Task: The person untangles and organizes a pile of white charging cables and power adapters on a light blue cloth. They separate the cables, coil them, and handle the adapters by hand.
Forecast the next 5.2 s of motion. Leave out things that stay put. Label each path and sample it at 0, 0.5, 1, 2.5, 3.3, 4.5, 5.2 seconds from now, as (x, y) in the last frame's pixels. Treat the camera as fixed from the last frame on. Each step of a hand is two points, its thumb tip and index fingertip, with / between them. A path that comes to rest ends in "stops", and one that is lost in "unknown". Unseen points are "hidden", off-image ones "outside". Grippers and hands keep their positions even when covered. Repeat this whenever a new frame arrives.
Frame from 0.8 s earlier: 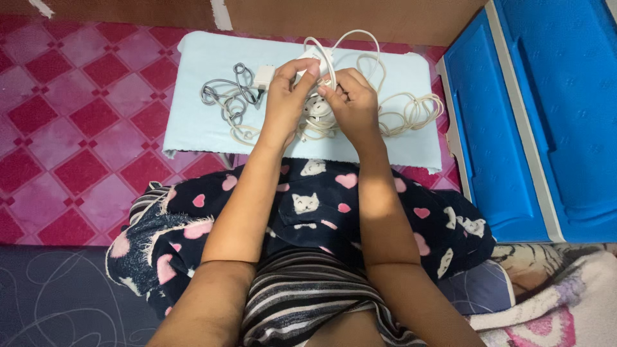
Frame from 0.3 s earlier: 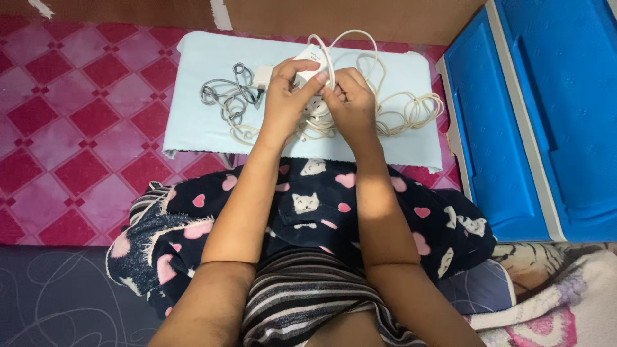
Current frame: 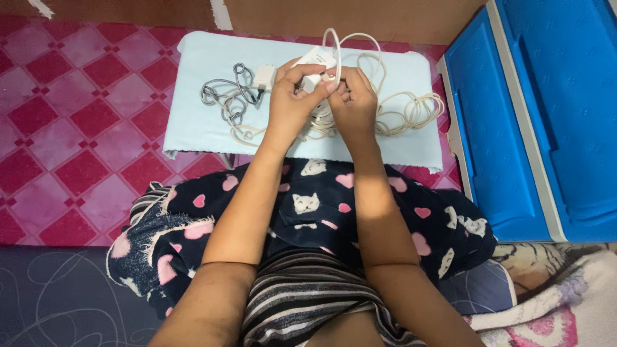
white power adapter: (315, 61) (312, 62) (306, 60) (325, 67) (339, 72) (345, 71) (347, 72)
tangled white cable: (334, 67) (326, 66) (321, 66) (332, 85) (326, 86) (323, 82) (318, 81)
left hand: (330, 87)/(321, 71) (330, 86)/(321, 71) (324, 81)/(318, 65) (333, 98)/(331, 88) (328, 95)/(327, 83) (319, 84)/(321, 76) (312, 78)/(313, 71)
right hand: (327, 83)/(330, 75) (327, 84)/(331, 55) (328, 85)/(329, 51) (341, 73)/(335, 65) (349, 69)/(351, 60) (359, 67)/(360, 58) (361, 68)/(363, 57)

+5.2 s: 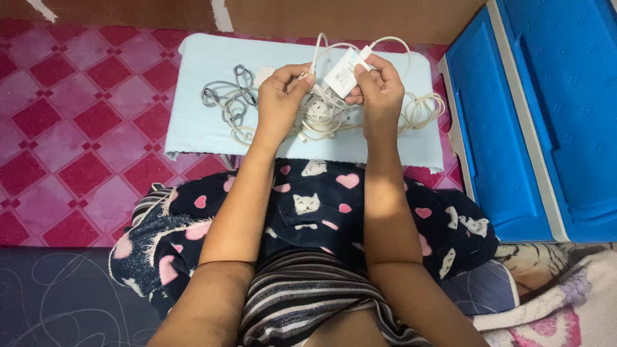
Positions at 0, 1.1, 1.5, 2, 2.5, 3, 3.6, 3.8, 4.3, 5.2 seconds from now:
white power adapter: (346, 72) (392, 59) (437, 56) (424, 65) (417, 62) (413, 58) (395, 72) (393, 77) (370, 91) (371, 87)
tangled white cable: (317, 81) (303, 83) (311, 69) (320, 74) (316, 69) (312, 76) (312, 76) (311, 76) (307, 80) (307, 70)
left hand: (311, 79)/(313, 72) (293, 72)/(294, 69) (305, 47)/(303, 48) (318, 48)/(312, 49) (304, 53)/(294, 41) (281, 78)/(279, 82) (320, 111)/(318, 105) (321, 113)/(319, 106) (290, 94)/(284, 84) (294, 70)/(300, 69)
right hand: (360, 68)/(362, 57) (419, 57)/(410, 43) (458, 57)/(442, 49) (444, 65)/(429, 58) (438, 63)/(421, 57) (429, 62)/(415, 52) (400, 77)/(389, 75) (407, 75)/(390, 75) (369, 94)/(382, 73) (370, 96)/(388, 70)

